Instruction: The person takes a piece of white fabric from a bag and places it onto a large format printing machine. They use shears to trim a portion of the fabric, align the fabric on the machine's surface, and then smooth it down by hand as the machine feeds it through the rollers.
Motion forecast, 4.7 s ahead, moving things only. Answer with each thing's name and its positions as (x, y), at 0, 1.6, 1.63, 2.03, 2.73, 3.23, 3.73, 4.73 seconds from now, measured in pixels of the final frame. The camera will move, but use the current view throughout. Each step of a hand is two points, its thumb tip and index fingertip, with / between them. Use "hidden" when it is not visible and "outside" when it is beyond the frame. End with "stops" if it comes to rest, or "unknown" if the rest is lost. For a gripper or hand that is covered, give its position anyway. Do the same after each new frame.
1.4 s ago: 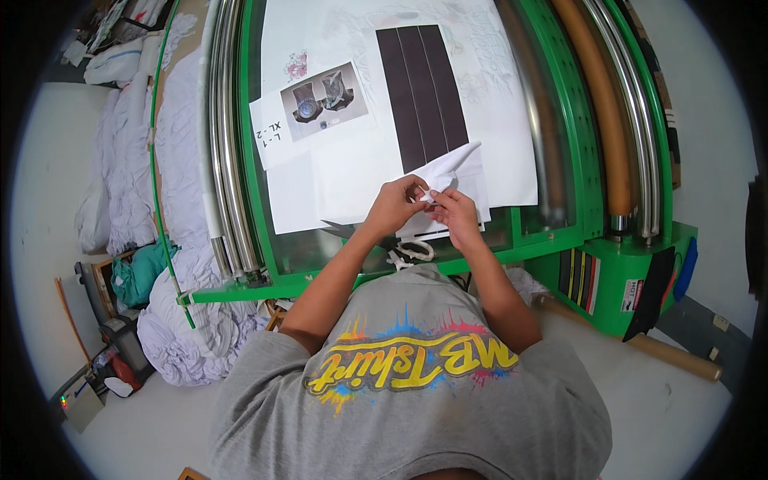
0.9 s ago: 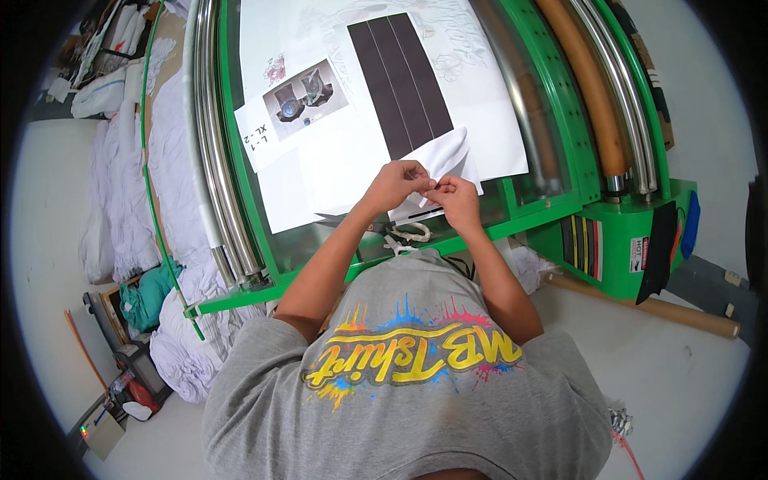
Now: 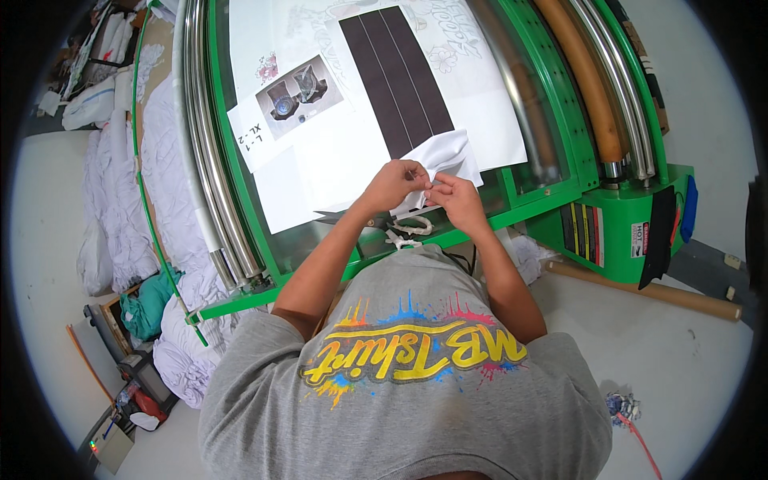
white fabric piece: (442, 163) (430, 96) (430, 97) (444, 118) (426, 105) (420, 121) (399, 106) (410, 106)
left hand: (427, 185)/(424, 186) (396, 122)/(391, 150) (400, 125)/(398, 148) (403, 37)/(404, 41) (355, 18)/(354, 19) (380, 43)/(374, 37) (330, 18)/(329, 14) (382, 0)/outside
right hand: (428, 193)/(429, 176) (424, 197)/(424, 193) (423, 199)/(424, 194) (517, 187)/(519, 173) (424, 208)/(427, 208) (429, 206)/(431, 207) (419, 214)/(423, 215) (467, 197)/(475, 193)

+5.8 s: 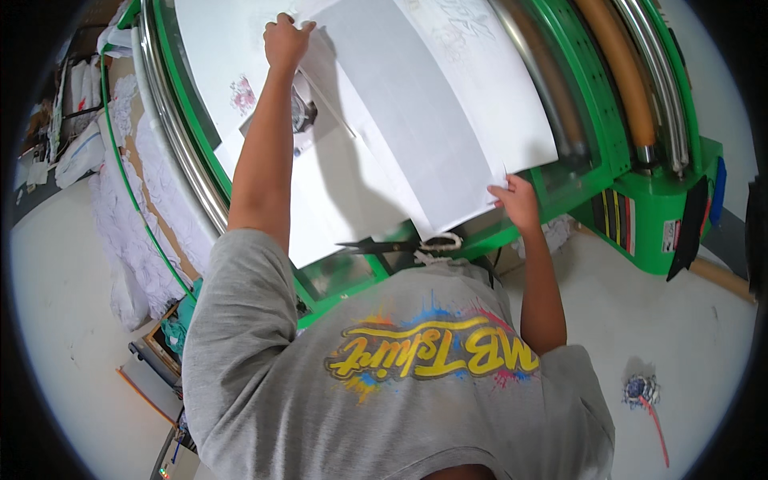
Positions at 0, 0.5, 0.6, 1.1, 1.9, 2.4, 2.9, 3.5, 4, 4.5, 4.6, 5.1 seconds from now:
white fabric piece: (402, 106) (428, 114) (426, 113) (432, 118) (417, 107) (416, 116) (414, 115) (414, 116) (416, 114) stops
white-handled shears: (408, 247) (408, 247) (408, 247) (423, 251) (379, 253) (347, 270) stops
left hand: (319, 25)/(296, 24) (431, 234)/(426, 225) (429, 231)/(424, 224) (430, 235)/(421, 231) (361, 259)/(358, 249) (417, 224)/(400, 227) (421, 228)/(411, 230) (422, 231)/(410, 231) (423, 225)/(412, 226) stops
right hand: (492, 188)/(495, 186) (497, 183)/(499, 185) (496, 181)/(497, 183) (496, 184)/(497, 184) (493, 183)/(501, 178) (498, 178)/(508, 177) (493, 180)/(497, 174) stops

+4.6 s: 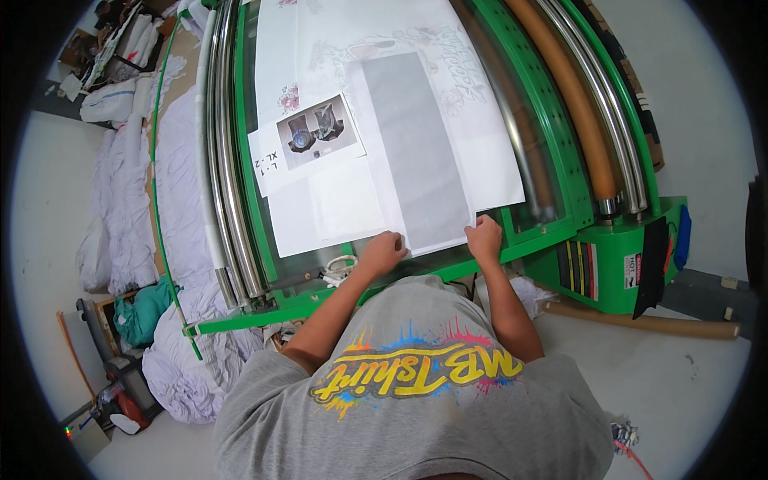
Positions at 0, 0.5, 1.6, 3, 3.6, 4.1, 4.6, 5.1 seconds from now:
white fabric piece: (412, 149) (410, 149) (477, 176) (517, 122) (513, 120) stops
transfer paper with black stripes: (415, 149) (414, 149) (476, 178) (519, 122) (516, 120) stops
large paper sheet with cartoon print: (360, 43) (360, 43) (360, 43) (353, 77) (361, 69) (353, 69) (348, 73) (345, 77)
left hand: (404, 251)/(395, 251) (405, 249)/(395, 250) (395, 107)/(381, 96) (365, 117)/(345, 102) unknown
right hand: (468, 227)/(477, 224) (469, 222)/(472, 223) (546, 228)/(550, 228) (520, 200)/(531, 180) (429, 178)/(427, 149) (415, 173)/(412, 145) (500, 153)/(502, 132) (503, 142)/(506, 122)

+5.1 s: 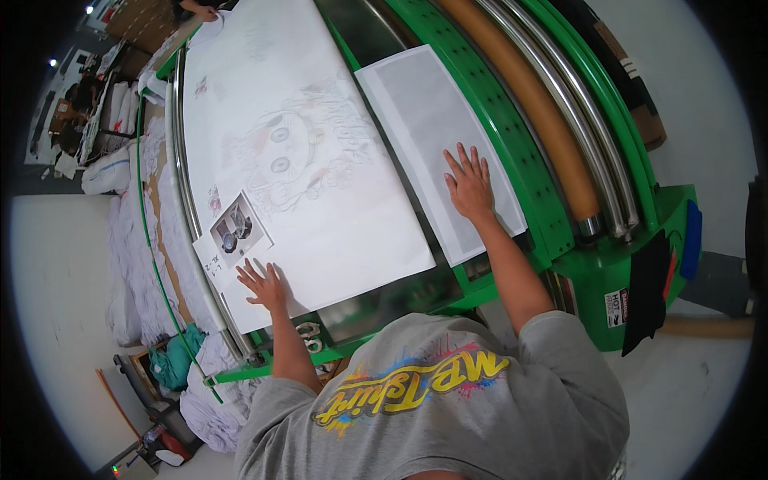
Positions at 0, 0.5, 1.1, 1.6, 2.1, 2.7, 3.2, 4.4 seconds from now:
white fabric piece: (442, 150) (441, 154) (442, 157) (434, 161) (439, 158) (426, 154) stops
transfer paper with black stripes: (445, 150) (444, 155) (445, 157) (437, 162) (442, 158) (429, 154) stops
black cloth: (646, 292) (646, 292) (646, 292) (646, 292) (646, 292) (646, 292) (641, 296) (625, 253)
left hand: (271, 262)/(247, 257) (438, 133)/(430, 110) (452, 102)/(436, 74) (450, 103)/(433, 74) (454, 135)/(440, 102) (468, 233)/(463, 197) unknown
right hand: (447, 176)/(447, 151) (467, 221)/(471, 193) (468, 226)/(472, 198) (469, 223)/(474, 194) (493, 238)/(506, 210) (534, 282)/(544, 264) (616, 283)/(636, 266) (662, 271)/(649, 249)

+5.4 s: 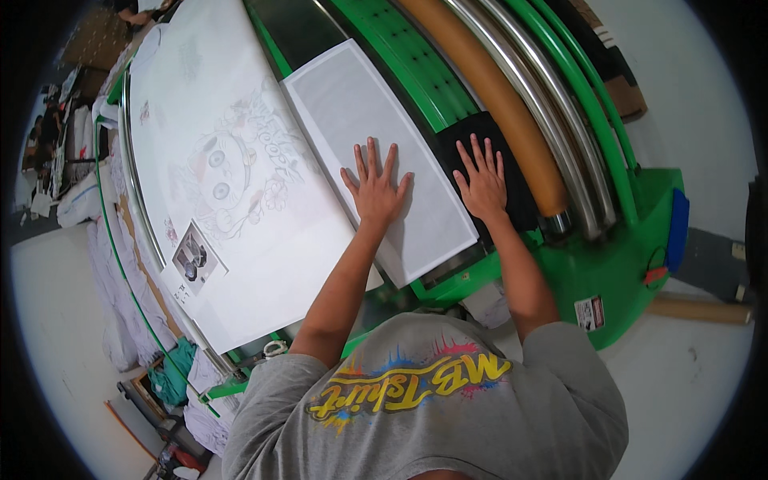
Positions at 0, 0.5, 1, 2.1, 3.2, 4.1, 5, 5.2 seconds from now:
black cloth: (486, 174) (402, 29) (458, 117) (379, 5) (382, 18) (504, 238) (625, 288) (618, 290)
left hand: (409, 175)/(395, 146) (414, 184)/(398, 158) (412, 181)/(396, 152) (420, 189)/(406, 161) (414, 188)/(397, 160) (411, 171)/(394, 139) (420, 258)/(409, 234) (398, 263)/(386, 240)
right hand: (457, 170)/(461, 139) (361, 21)/outside (425, 112)/(429, 82) outside (345, 16)/outside (492, 239)/(497, 220) (610, 265)/(625, 254) (495, 233)/(508, 218)

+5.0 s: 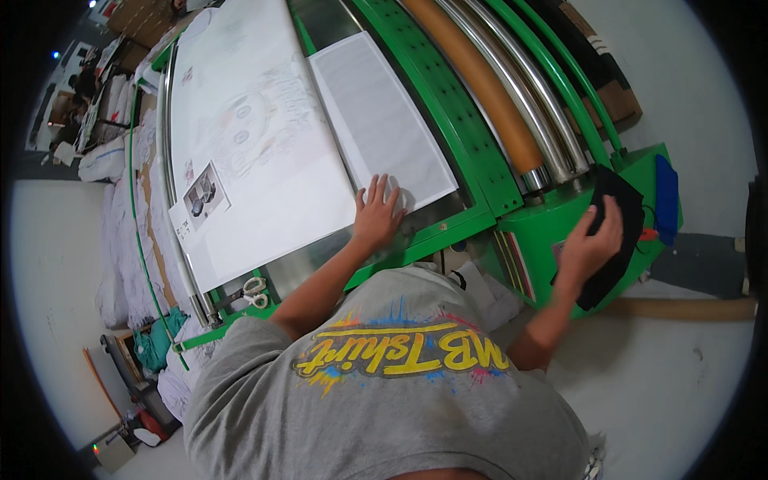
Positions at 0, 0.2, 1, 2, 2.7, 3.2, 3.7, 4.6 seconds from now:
white fabric piece: (379, 120) (385, 124) (406, 123) (408, 132) stops
transfer paper with black stripes: (383, 120) (389, 123) (410, 123) (411, 132) stops
left hand: (405, 212)/(397, 189) (385, 217)/(376, 194) (400, 225)/(396, 198) (359, 128)/(342, 94) (356, 124)/(338, 91) (352, 128)/(340, 96) (354, 130)/(338, 96) (376, 159)/(365, 110)
right hand: (586, 206)/(601, 196) (473, 184)/(487, 175) (472, 190)/(476, 190) (475, 201)/(479, 201) (476, 199)/(482, 198) (477, 198)/(486, 197) (478, 199)/(487, 197) (412, 231)/(415, 203)

